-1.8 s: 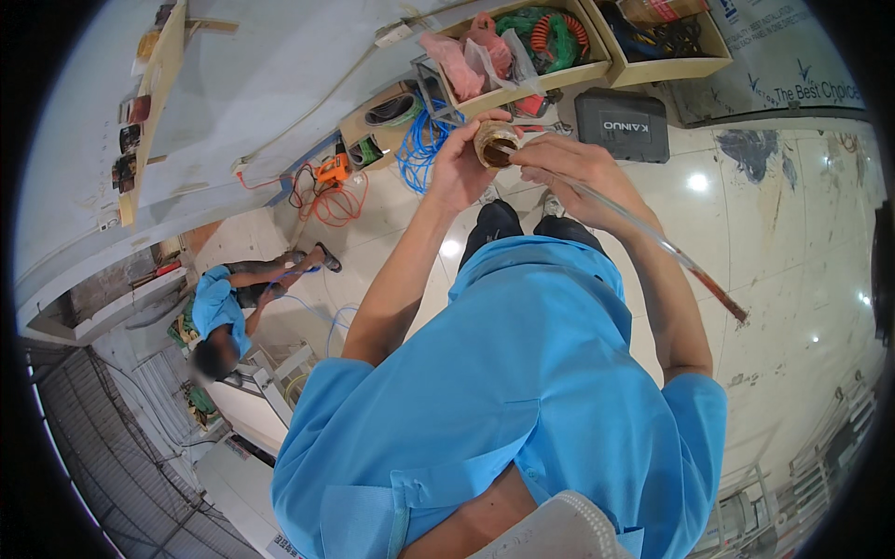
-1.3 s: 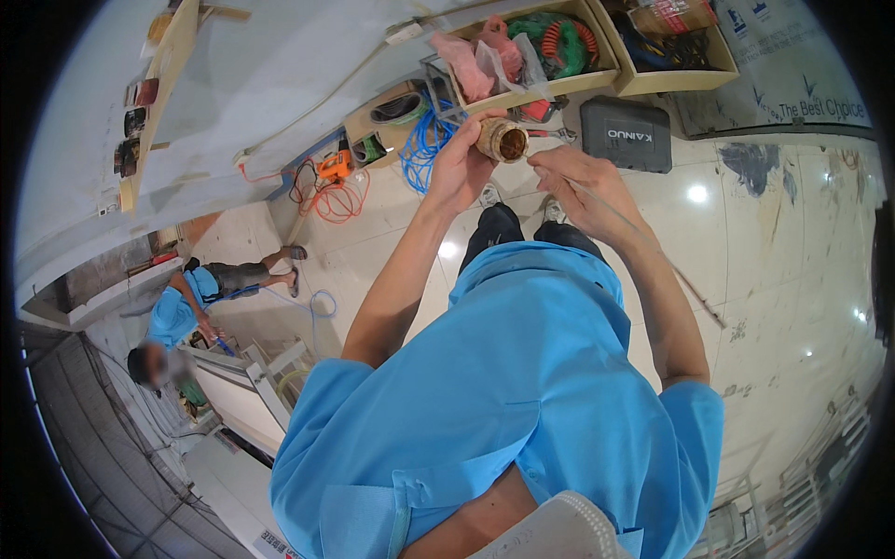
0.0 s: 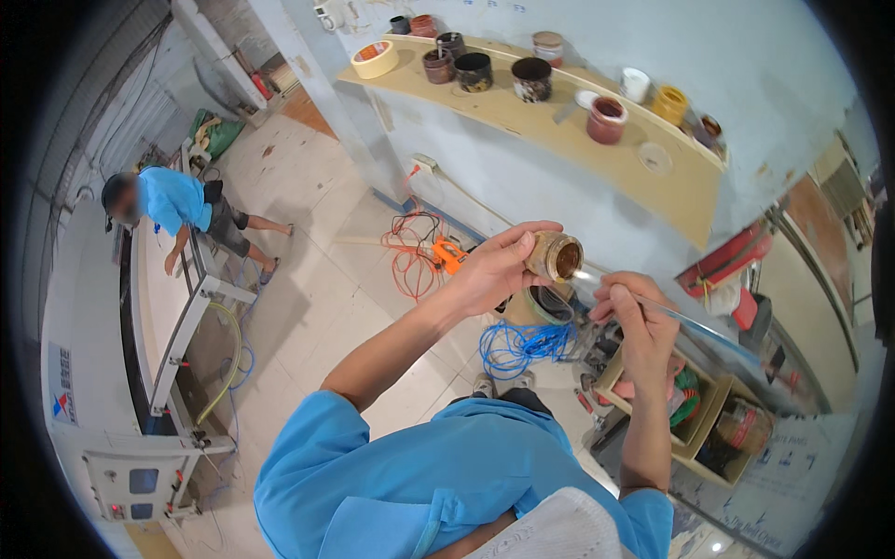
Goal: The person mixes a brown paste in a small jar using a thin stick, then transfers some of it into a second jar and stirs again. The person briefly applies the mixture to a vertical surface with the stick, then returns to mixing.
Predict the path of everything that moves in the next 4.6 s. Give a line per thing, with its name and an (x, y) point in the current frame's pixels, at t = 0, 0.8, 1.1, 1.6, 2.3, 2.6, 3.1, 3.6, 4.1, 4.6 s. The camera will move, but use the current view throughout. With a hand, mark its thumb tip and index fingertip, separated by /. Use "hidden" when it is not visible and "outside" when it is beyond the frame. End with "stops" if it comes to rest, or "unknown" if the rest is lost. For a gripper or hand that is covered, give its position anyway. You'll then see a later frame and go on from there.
clear jar of ochre paste: (555, 257) (454, 155) (470, 141) (458, 123) (433, 104) (410, 69) (420, 49) (428, 45) stops
long thin metal mixing strip: (678, 317) (597, 191) (580, 159) (548, 96) (498, 69) (497, 56) (526, 75) (530, 80) (525, 83) (519, 102)
left hand: (531, 230)/(560, 229) (424, 131)/(461, 134) (439, 120)/(478, 129) (427, 105)/(467, 119) (405, 91)/(444, 104) (381, 53)/(412, 65) (410, 39)/(422, 36) (416, 45)/(431, 31) stops
right hand: (619, 285)/(606, 279) (513, 170)/(504, 165) (511, 156)/(510, 148) (501, 110)/(500, 110) (474, 77)/(475, 92) (496, 53)/(494, 63) (528, 73)/(529, 72) (533, 78)/(532, 77) (523, 84)/(519, 82) (506, 103)/(503, 91)

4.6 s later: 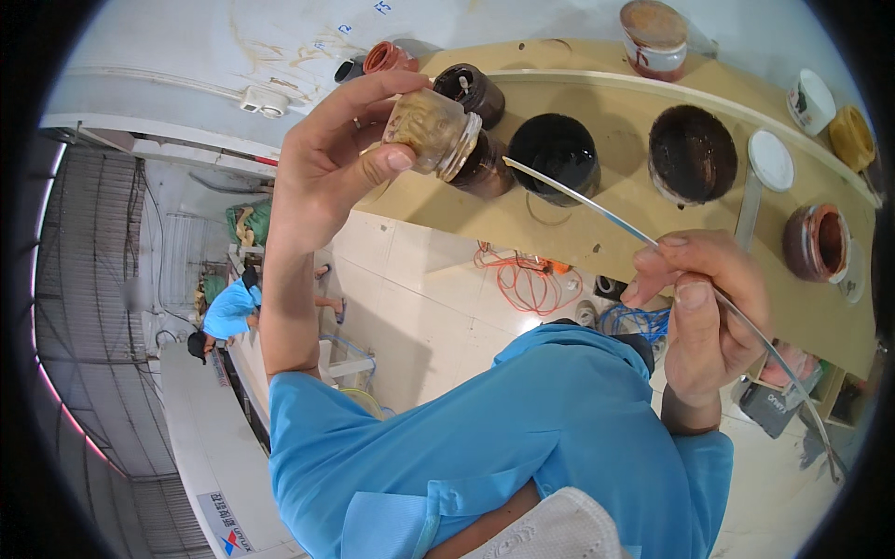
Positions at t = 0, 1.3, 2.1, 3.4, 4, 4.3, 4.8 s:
clear jar of ochre paste: (432, 136) (456, 139) (382, 134) (422, 27) (462, 34) (463, 37) (417, 65)
long thin metal mixing strip: (706, 286) (711, 339) (719, 296) (746, 313) (771, 287) (799, 272) (735, 202)
left hand: (412, 158)/(412, 79) (433, 159)/(443, 85) (349, 161)/(355, 85) (430, 50)/(419, 21) (472, 56)/(430, 33) (464, 53)/(430, 28) (524, 181)/(469, 119)
right hand: (678, 283)/(661, 245) (673, 295)/(657, 261) (688, 270)/(675, 242) (735, 295)/(728, 245) (774, 299)/(769, 239) (843, 319)/(797, 224) (703, 36)/(664, 70)

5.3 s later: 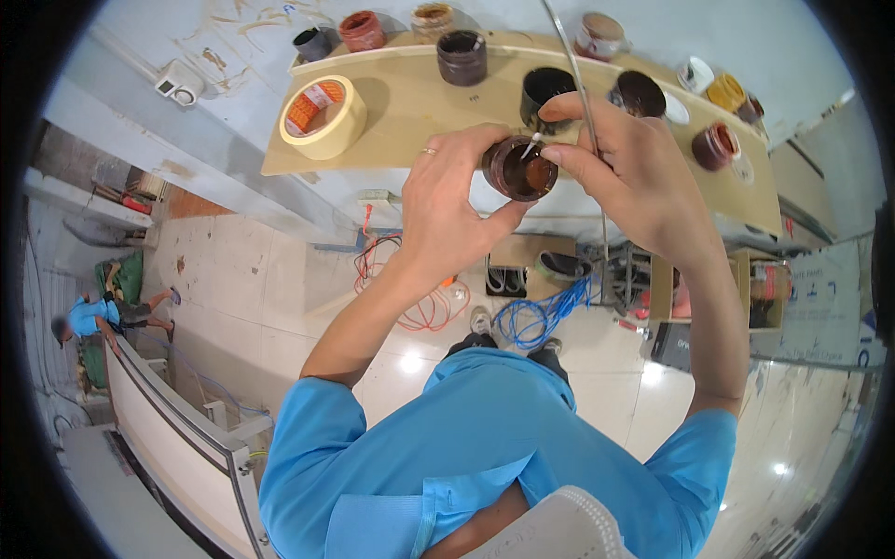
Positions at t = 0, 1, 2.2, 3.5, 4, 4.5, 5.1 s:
long thin metal mixing strip: (590, 123) (687, 339) (782, 339) (811, 347) (809, 342) (805, 333) (784, 316)
jar of reddish-brown paste: (519, 168) (673, 374) (752, 358) (777, 351) (776, 342) (774, 341) (769, 334)
stained cotton swab: (530, 147) hidden (765, 376) (790, 364) (792, 352) (788, 355) hidden
left hand: (516, 201)/(505, 134) (658, 388)/(675, 355) (738, 370)/(758, 345) (767, 360)/(784, 337) (766, 354)/(781, 329) (765, 354)/(779, 328) (763, 349)/(773, 319)
right hand: (559, 151)/(556, 120) (696, 393)/(698, 388) (759, 376)/(764, 370) (789, 366)/(791, 363) (788, 359)/(790, 354) (787, 356)/(788, 354) (779, 351)/(782, 348)

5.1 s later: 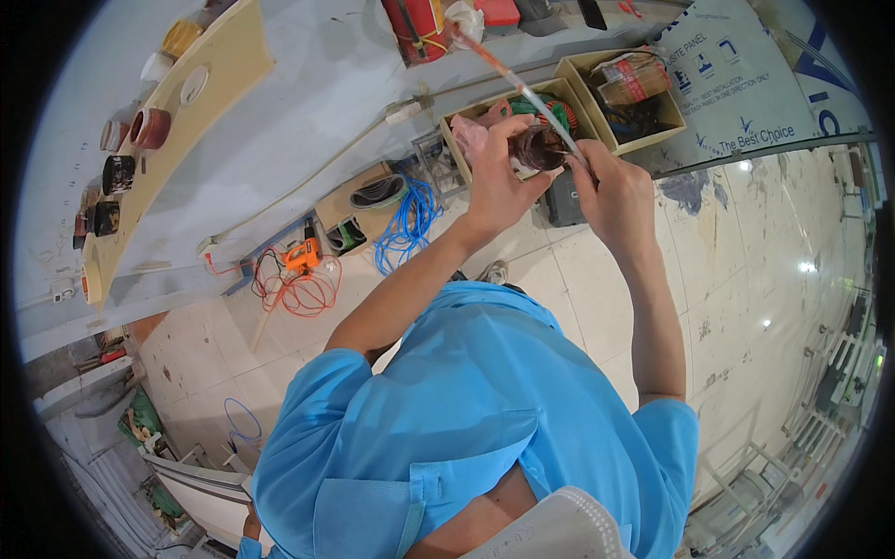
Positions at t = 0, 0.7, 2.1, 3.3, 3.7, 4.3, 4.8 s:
long thin metal mixing strip: (540, 106) (501, 161) hidden (535, 96) (618, 129) (605, 126) (619, 121)
stained cotton swab: hidden hidden (566, 147) (555, 159) (550, 154) stops
left hand: (555, 174)/(529, 122) (545, 177)/(527, 126) (550, 176)/(526, 127) (536, 168)/(527, 121) (545, 178)/(530, 131) (532, 186)/(529, 143) (534, 188)/(535, 144)
right hand: (574, 163)/(578, 156) (561, 174)/(559, 158) (579, 153)/(581, 149) (563, 158)/(564, 156) stops

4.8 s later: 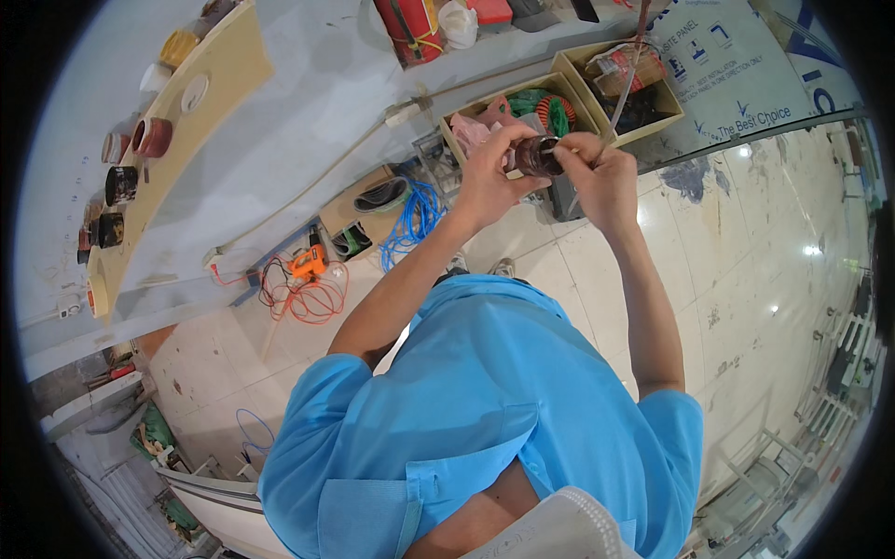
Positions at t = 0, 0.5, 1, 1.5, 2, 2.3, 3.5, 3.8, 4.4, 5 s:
long thin metal mixing strip: (618, 109) (654, 127) (633, 106) (620, 95) (608, 86) (645, 99) (675, 104) (674, 100) (531, 91) (338, 102)
jar of reddish-brown paste: (537, 157) (526, 140) (519, 125) (515, 128) (515, 132) (519, 133) (512, 123) (511, 123) (458, 167) (273, 227)
stained cotton swab: (550, 150) (551, 139) (539, 121) (539, 127) (536, 125) (544, 125) (546, 114) (550, 109) (477, 158) (277, 222)
left hand: (538, 180)/(536, 137) (544, 169)/(520, 117) (538, 154)/(506, 101) (525, 154)/(502, 109) (528, 158)/(507, 114) (536, 160)/(509, 113) (532, 146)/(497, 103) (529, 149)/(496, 107) (484, 187)/(436, 148) (314, 234)/(259, 207)
right hand: (564, 154)/(562, 151) (571, 143)/(572, 137) (558, 129)/(559, 122) (549, 133)/(547, 127) (556, 130)/(556, 131) (563, 132)/(564, 129) (570, 122)/(572, 114) (571, 120)/(573, 111) (491, 154)/(484, 141) (301, 190)/(294, 179)

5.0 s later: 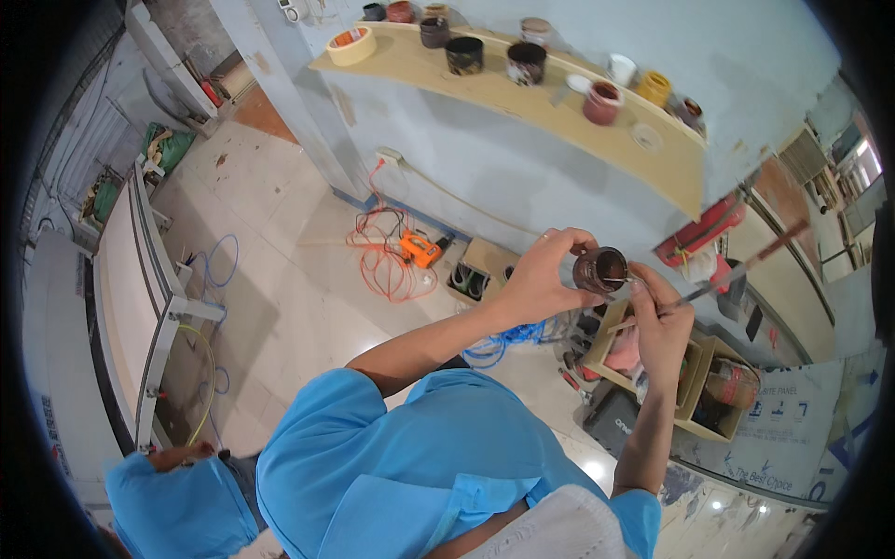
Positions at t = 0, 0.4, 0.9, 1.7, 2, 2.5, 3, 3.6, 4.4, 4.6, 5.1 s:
long thin metal mixing strip: (710, 288) (681, 210) (686, 205) (688, 191) (691, 196) (683, 189) (652, 168) (607, 119) (538, 160) (559, 184) (581, 241)
jar of reddish-brown paste: (598, 271) (516, 144) (494, 96) (494, 94) (497, 88) (492, 77) (494, 75) (494, 75) (494, 75) (494, 75) hidden
stained cotton swab: (618, 279) (525, 141) (499, 90) (497, 87) (505, 78) (499, 64) (494, 58) (494, 58) (494, 58) hidden hidden
cup of black paste: (464, 56) (464, 56) (464, 56) (464, 56) (464, 56) (464, 56) (464, 56) (440, 63) (438, 161) (453, 173) (485, 198)
left hand: (595, 302)/(592, 243) (522, 181)/(512, 129) (497, 130)/(485, 84) (511, 128)/(487, 81) (509, 121)/(487, 84) (504, 104)/(479, 71) (468, 84)/(446, 54) (448, 91)/(425, 53) (435, 187)/(436, 143) (446, 201)/(452, 156) (479, 226)/(487, 182)
right hand: (637, 282)/(632, 267) (619, 175)/(606, 171) (650, 171)/(621, 171) (654, 159)/(625, 157) (657, 164)/(629, 162) (661, 154)/(629, 158) (706, 157)/(640, 124) (625, 108)/(615, 112) (486, 164)/(483, 161) (500, 177)/(497, 173) (513, 214)/(512, 209)

